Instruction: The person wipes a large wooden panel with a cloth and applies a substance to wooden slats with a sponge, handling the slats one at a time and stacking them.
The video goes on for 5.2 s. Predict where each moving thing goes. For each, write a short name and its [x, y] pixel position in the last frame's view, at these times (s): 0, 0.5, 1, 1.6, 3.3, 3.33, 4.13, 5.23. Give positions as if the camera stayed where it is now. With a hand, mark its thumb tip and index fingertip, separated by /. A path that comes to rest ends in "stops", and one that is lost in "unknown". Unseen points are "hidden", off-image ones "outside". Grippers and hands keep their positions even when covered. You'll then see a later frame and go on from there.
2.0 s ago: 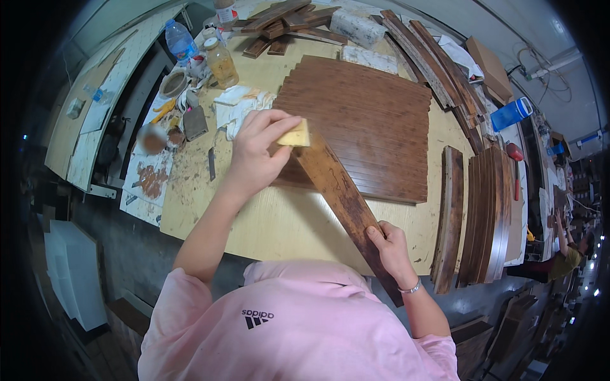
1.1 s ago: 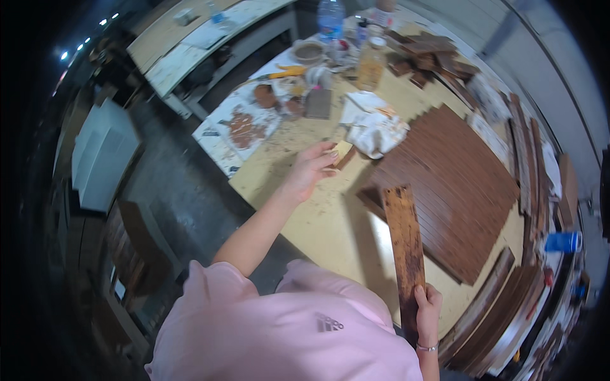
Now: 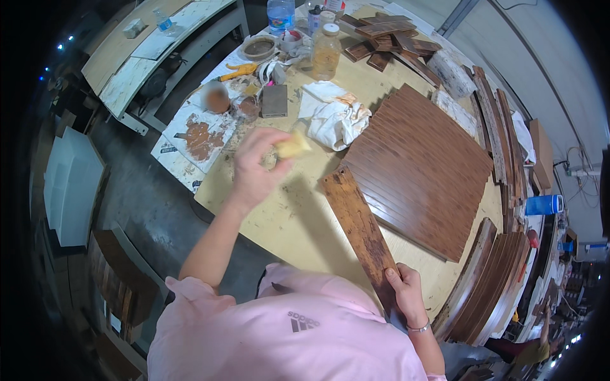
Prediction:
yellow sponge: [293, 145] [353, 179] [357, 187] [359, 185] [450, 264] [453, 256] [442, 138] [214, 155]
amber-brown wooden slat: [364, 236] [368, 241] [368, 242] [368, 241] [431, 222] [435, 219] [422, 208] [449, 218]
left hand: [286, 157]/[287, 137] [330, 181]/[342, 164] [331, 185]/[345, 169] [334, 184]/[345, 169] [430, 265]/[446, 250] [433, 255]/[447, 240] [419, 140]/[420, 119] [331, 131]/[337, 108]
right hand: [387, 270]/[392, 282] [390, 278]/[393, 287] [388, 279]/[392, 288] [389, 277]/[391, 284] [441, 196]/[425, 195] [440, 199]/[422, 200] [431, 199]/[409, 213] [457, 198]/[446, 193]

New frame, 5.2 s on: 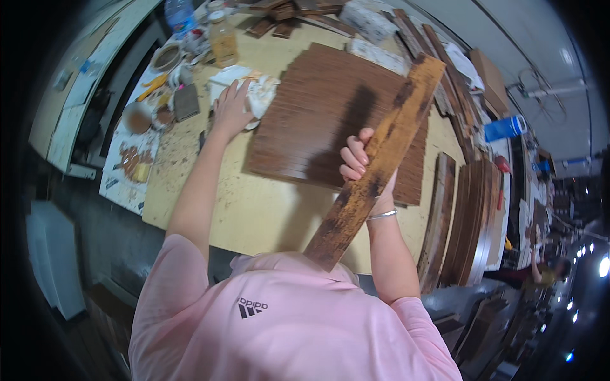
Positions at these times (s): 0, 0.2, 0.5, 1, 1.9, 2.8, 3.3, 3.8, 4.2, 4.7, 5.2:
stained white cloth: [250, 97] [255, 98] [368, 124] [364, 162] [295, 103] stops
amber-brown wooden slat: [381, 160] [403, 163] [377, 163] [390, 135] [447, 150] [403, 158] [396, 164] [389, 161] [387, 159] [376, 153] [331, 95]
left hand: [247, 111]/[247, 88] [253, 108]/[255, 96] [366, 160]/[377, 142] [382, 194]/[396, 178] [369, 187]/[364, 194] [335, 174]/[333, 173] [330, 182]/[327, 178] [324, 187]/[324, 180] [318, 190]/[319, 180] [315, 199]/[317, 183] [294, 165]/[302, 160]
right hand: [385, 137]/[367, 134] [399, 141]/[380, 136] [391, 140]/[372, 127] [398, 159]/[379, 145] [441, 137]/[410, 121] [370, 183]/[368, 169] [366, 187]/[361, 176] [362, 191]/[356, 179] [358, 192]/[351, 179] [352, 186]/[347, 177] [346, 150]/[337, 149]

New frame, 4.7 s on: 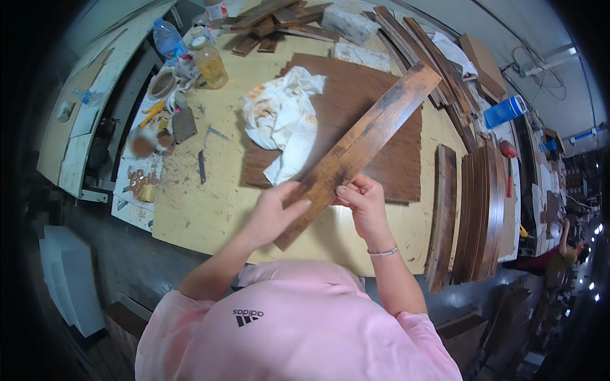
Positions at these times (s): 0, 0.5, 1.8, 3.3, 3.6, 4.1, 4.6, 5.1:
yellow sponge: [146, 192] [146, 192] [146, 192] [146, 192] [146, 192] [146, 192] [149, 183] [152, 173]
stained white cloth: [283, 117] [283, 117] [283, 117] [293, 122] [243, 117] [228, 173] stops
amber-brown wooden slat: [357, 152] [307, 103] [271, 11] stops
mottled brown wooden slat: [351, 188] [351, 188] [351, 188] [331, 213] [356, 176] [338, 163] [342, 152] [312, 154]
left hand: [306, 204]/[308, 188] [282, 173]/[291, 168] [265, 72]/[265, 69] [287, 140]/[288, 119] [236, 112]/[236, 105] [215, 160]/[214, 154] [141, 171]/[139, 169] [163, 178]/[152, 171]
right hand: [340, 188]/[335, 179] [332, 153]/[324, 153] [328, 215]/[326, 216] [345, 232]/[347, 239] [369, 203]/[362, 213] [361, 192]/[358, 204] [367, 191]/[376, 208] [349, 193]/[355, 213]

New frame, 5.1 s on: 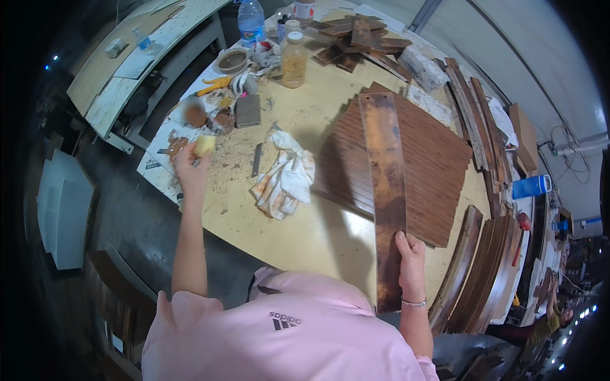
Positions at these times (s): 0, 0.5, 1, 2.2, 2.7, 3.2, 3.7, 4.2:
yellow sponge: [204, 147] [371, 111] [402, 150] [439, 299] [453, 259] [387, 118] [340, 157] [371, 189]
mottled brown wooden slat: [388, 190] [393, 211] [402, 214] [440, 229] [432, 227] [411, 242] [456, 271] [457, 274]
left hand: [212, 156]/[202, 144] [358, 125]/[354, 98] [384, 164]/[386, 139] [418, 301]/[439, 280] [432, 260]/[448, 242] [376, 123]/[373, 106] [329, 160]/[329, 147] [358, 187]/[360, 178]
right hand: [399, 232]/[398, 250] [404, 255]/[401, 272] [412, 253]/[407, 270] [444, 212]/[440, 214] [427, 231]/[416, 239] [414, 261]/[401, 275] [464, 281]/[457, 288] [426, 255]/[436, 251]

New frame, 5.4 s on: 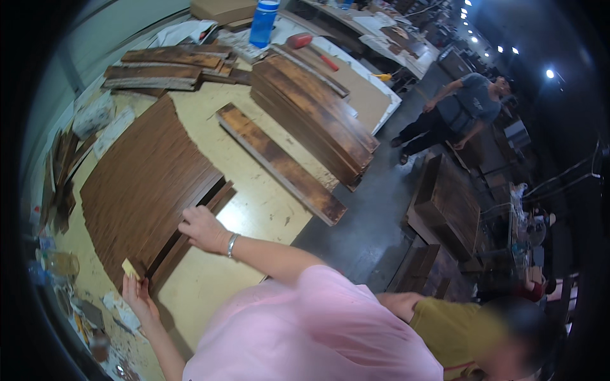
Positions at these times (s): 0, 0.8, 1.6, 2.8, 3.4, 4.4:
yellow sponge: [131, 271] [148, 255] [146, 249] [145, 250] [147, 249] [139, 271]
dark brown wooden slat: [189, 238] [198, 230] [197, 224] [195, 224] [198, 226] [195, 234]
left hand: [130, 276]/[129, 268] [150, 260]/[150, 253] [147, 255]/[149, 249] [146, 255]/[148, 250] [149, 254]/[150, 249] [144, 273]/[143, 267]
right hand: [191, 241]/[187, 231] [210, 229]/[202, 215] [204, 222]/[203, 208] [202, 223]/[200, 208] [204, 223]/[203, 209] [200, 236]/[193, 225]

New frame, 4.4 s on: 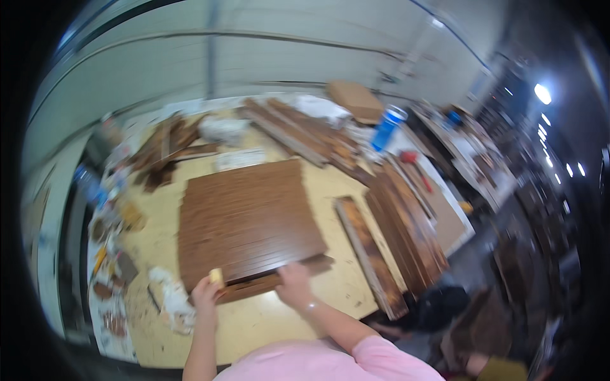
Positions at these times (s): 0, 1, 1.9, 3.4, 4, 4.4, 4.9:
yellow sponge: [216, 278] [215, 278] [195, 289] [211, 298] [174, 290] [186, 292] [189, 293]
dark brown wooden slat: [272, 282] [274, 284] [266, 289] [268, 287] [235, 293] [236, 299] [233, 293]
left hand: [220, 282]/[222, 278] [212, 281]/[214, 279] [194, 293]/[194, 286] [207, 302]/[210, 297] [166, 300]/[164, 285] [178, 301]/[176, 286] [180, 302]/[179, 287]
right hand: [284, 286]/[285, 275] [279, 288]/[280, 276] [260, 295]/[265, 288] [256, 295]/[261, 288] [244, 296]/[258, 295] [249, 300]/[256, 301] [250, 298]/[254, 302]

